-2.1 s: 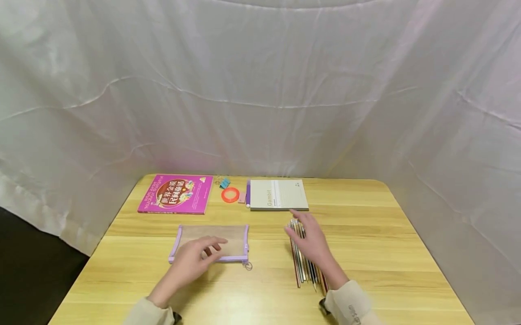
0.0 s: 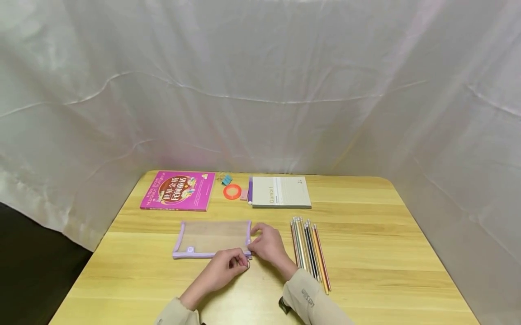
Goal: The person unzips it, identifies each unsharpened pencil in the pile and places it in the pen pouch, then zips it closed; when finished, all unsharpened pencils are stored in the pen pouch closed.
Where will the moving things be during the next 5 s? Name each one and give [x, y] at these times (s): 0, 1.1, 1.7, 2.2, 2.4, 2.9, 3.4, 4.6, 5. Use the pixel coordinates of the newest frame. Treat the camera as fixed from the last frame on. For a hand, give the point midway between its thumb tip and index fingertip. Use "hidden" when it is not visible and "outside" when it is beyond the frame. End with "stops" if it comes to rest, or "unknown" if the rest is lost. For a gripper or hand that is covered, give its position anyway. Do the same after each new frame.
purple mesh pen pouch: [214, 239] [218, 237] [222, 238] [229, 237] stops
left hand: [249, 266] [242, 262] [217, 263] [191, 260] [188, 260] [188, 260] [190, 259] [227, 246] [227, 246]
right hand: [252, 242] [256, 242] [260, 242] [268, 240] stops

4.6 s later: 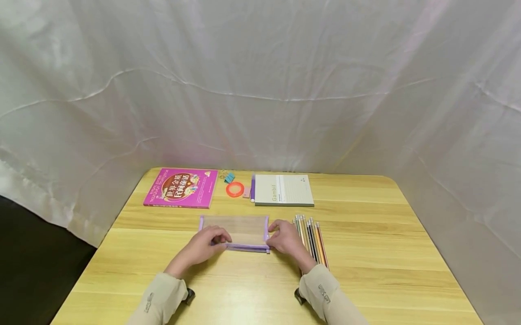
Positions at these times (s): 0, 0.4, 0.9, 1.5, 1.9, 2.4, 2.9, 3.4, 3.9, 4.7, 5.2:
purple mesh pen pouch: [234, 234] [233, 234] [233, 238] [232, 247] [232, 247] [234, 244] stops
red striped pencil: [324, 252] [324, 252] [324, 252] [324, 252] [324, 252] [326, 256] [325, 255] [326, 255] [326, 254] [294, 237] [271, 233]
left hand: [230, 244] [230, 244] [234, 249] [241, 250] [243, 249] [244, 243] stops
right hand: [270, 239] [270, 238] [271, 232] [311, 219] [326, 230] [324, 238] [324, 238] [325, 238] [326, 237] [299, 219] [280, 217]

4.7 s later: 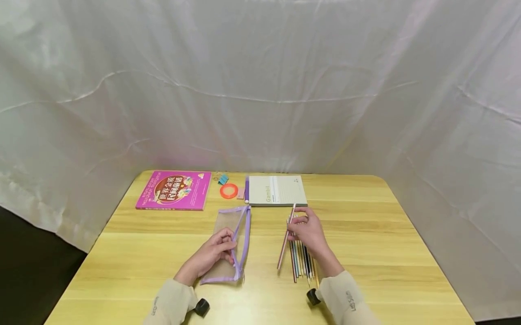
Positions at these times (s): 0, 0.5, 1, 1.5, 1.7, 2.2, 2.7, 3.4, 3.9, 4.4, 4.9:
red striped pencil: [287, 237] [264, 233] [255, 233] [249, 236] [245, 242] [241, 241] [240, 242] [238, 245] [238, 242] [237, 240] [237, 237]
orange-yellow pencil: [315, 270] [315, 270] [315, 270] [315, 270] [315, 270] [315, 270] [315, 270] [315, 270] [315, 270] [315, 270] [314, 256]
right hand: [293, 219] [273, 217] [265, 219] [255, 225] [250, 228] [245, 230] [245, 230] [243, 230] [259, 224] [314, 233] [313, 239]

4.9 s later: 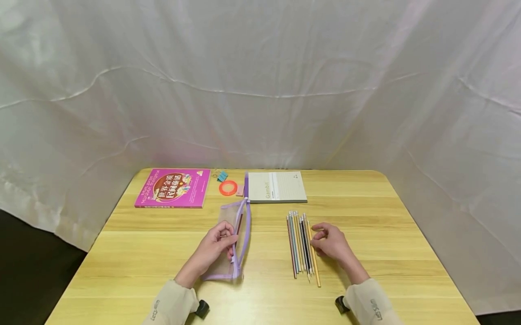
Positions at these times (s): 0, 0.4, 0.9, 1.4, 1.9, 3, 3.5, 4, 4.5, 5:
orange-yellow pencil: [314, 254] [315, 255] [317, 255] [314, 248] [292, 233] [257, 230] [251, 239] [249, 238] hidden hidden
right hand: [313, 236] [314, 236] [314, 236] [316, 227] [298, 214] [264, 217] [257, 225] [254, 226] [257, 225] [295, 223]

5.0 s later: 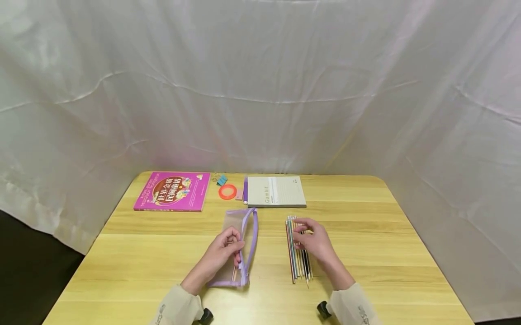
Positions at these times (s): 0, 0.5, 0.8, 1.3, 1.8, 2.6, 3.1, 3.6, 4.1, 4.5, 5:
yellow pencil: [296, 251] [296, 251] [296, 251] [296, 249] [296, 249] [294, 248] [294, 247] [294, 247] [295, 247] [292, 244] [288, 239]
red striped pencil: [290, 252] [290, 252] [290, 252] [290, 252] [290, 252] [290, 252] [290, 252] [272, 257] [264, 264] stops
green striped pencil: [292, 248] [292, 248] [292, 248] [292, 248] [292, 248] [292, 248] [292, 248] [286, 251] [286, 259] stops
right hand: [294, 227] [297, 237] [298, 239] [298, 242] [301, 243] [295, 239] [296, 238] [294, 240] [295, 241] [294, 240] [290, 233]

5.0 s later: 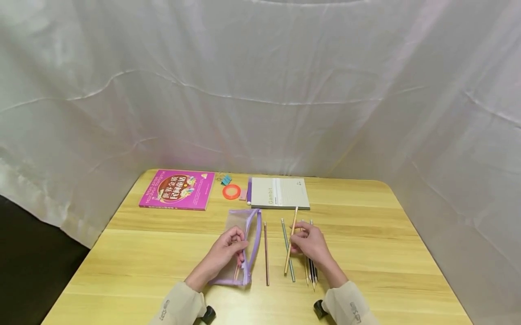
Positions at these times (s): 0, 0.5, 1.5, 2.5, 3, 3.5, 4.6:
yellow pencil: [291, 240] [280, 238] [268, 233] [254, 243] [254, 244] [253, 246] [249, 246]
right hand: [293, 234] [282, 233] [270, 226] [255, 240] [257, 240] [257, 241] [286, 235]

